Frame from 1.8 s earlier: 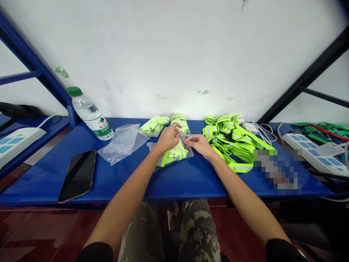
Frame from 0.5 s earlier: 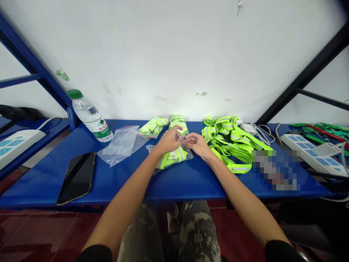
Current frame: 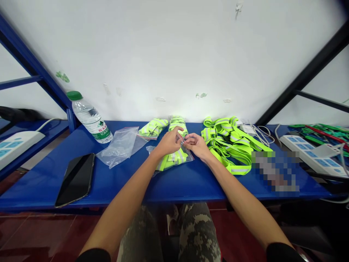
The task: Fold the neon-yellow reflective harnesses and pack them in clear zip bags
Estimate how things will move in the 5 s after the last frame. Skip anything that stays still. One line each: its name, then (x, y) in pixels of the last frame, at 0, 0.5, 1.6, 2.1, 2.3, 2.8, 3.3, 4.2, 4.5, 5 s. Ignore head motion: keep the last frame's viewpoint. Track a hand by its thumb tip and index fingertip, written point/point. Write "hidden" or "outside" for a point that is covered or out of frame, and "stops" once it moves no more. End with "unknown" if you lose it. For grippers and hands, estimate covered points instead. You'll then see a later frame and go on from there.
clear zip bag with folded neon harness: (174, 155) (175, 156) (172, 144) stops
left hand: (180, 141)/(185, 132) (182, 139)/(186, 128) (176, 127)/(175, 130) (171, 125)/(171, 128) (169, 124)/(169, 127) (169, 124)/(170, 128) (169, 124)/(169, 129) (169, 124)/(169, 129) stops
right hand: (182, 146)/(186, 139) (182, 142)/(184, 143) (185, 139)/(187, 137) (187, 141)/(189, 137) stops

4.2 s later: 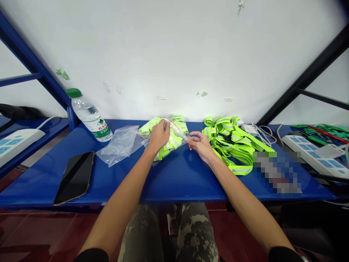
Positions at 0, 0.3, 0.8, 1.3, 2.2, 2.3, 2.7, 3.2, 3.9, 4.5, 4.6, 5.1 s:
clear zip bag with folded neon harness: (169, 142) (169, 142) (170, 142) (172, 144) (172, 144) (172, 144) (173, 145) (174, 145) stops
left hand: (169, 123)/(170, 127) (169, 123)/(170, 128) (172, 124)/(172, 128) (174, 125)/(174, 129) (177, 127)/(177, 131) (177, 127)/(177, 131) (178, 128)/(178, 131) (180, 129)/(179, 132) (182, 130)/(181, 133) (185, 132)/(183, 135) stops

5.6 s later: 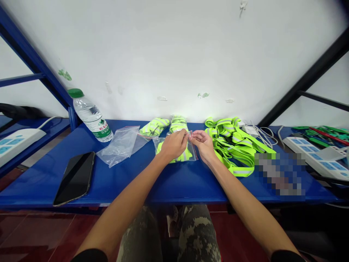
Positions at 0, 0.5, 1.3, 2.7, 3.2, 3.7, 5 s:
clear zip bag with folded neon harness: (178, 148) (179, 147) (181, 149) (186, 144) (186, 145) (185, 141) hidden
left hand: (188, 136)/(187, 137) (188, 133)/(184, 133) (185, 135)/(181, 144) (186, 130)/(183, 136) (185, 131)/(182, 138) (183, 129)/(180, 131) (153, 136)/(142, 130)
right hand: (189, 138)/(194, 135) (193, 136)/(198, 132) (187, 138)/(186, 142) (184, 142)/(189, 131) (182, 145)/(184, 142) (186, 137)/(190, 131) unknown

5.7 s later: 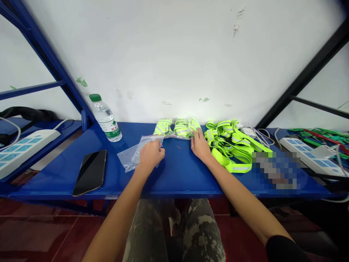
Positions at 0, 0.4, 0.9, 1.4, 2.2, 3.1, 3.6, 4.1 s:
empty clear zip bags: (139, 153) (168, 146) (171, 144) (170, 147) (168, 155) stops
neon reflective harness with black buckle: (230, 151) (230, 151) (229, 150) (217, 150) (187, 139) (192, 148) (202, 126) (199, 137)
left hand: (159, 149)/(160, 147) (186, 156)/(187, 152) (192, 151)/(188, 146) (179, 146)/(172, 146) (176, 109)/(183, 112) (195, 121)/(196, 127) (174, 116)/(178, 116) (180, 116)/(178, 117)
right hand: (193, 138)/(193, 131) (194, 137)/(192, 135) (209, 146)/(215, 139) (207, 139)/(205, 136) (198, 150)/(195, 139) (205, 155)/(199, 141) (234, 112)/(233, 106) (216, 141)/(209, 126)

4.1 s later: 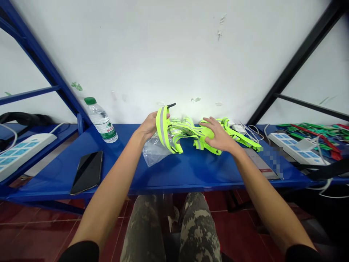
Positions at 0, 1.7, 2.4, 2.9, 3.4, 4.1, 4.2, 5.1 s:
neon reflective harness with black buckle: (188, 134) (183, 134) (177, 130) (191, 119) (195, 143) (202, 151) (202, 150) (206, 108)
left hand: (170, 116)/(169, 117) (160, 104)/(159, 102) (142, 77)/(154, 82) (142, 82)/(154, 93) unknown
right hand: (206, 138)/(199, 125) (203, 125)/(201, 113) (199, 145)/(196, 128) (219, 103)/(221, 92) (202, 101)/(202, 94) (199, 117)/(199, 119) (209, 118)/(209, 121) (276, 78)/(273, 88)

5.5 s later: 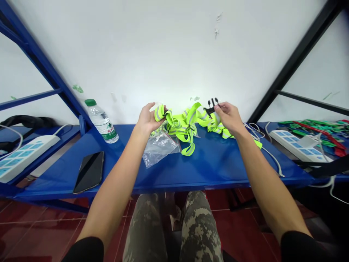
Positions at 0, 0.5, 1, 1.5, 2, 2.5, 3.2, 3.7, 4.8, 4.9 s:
neon reflective harness with black buckle: (185, 124) (187, 133) (192, 134) (186, 137) (185, 136) (187, 134) (186, 134) (181, 125) (174, 140) (174, 140)
left hand: (159, 105)/(162, 103) (178, 115)/(177, 113) (178, 125)/(179, 127) (172, 108)/(168, 115) (171, 109)/(172, 118) (180, 119)/(178, 115) (168, 112)/(170, 108) unknown
right hand: (214, 106)/(214, 109) (184, 141)/(181, 126) (194, 116)/(194, 116) (188, 133)/(181, 130) (184, 137)/(185, 139) (188, 140)/(187, 141) (197, 136)/(194, 130) (227, 103)/(227, 102) (187, 129)/(182, 119) (186, 128)/(181, 119)

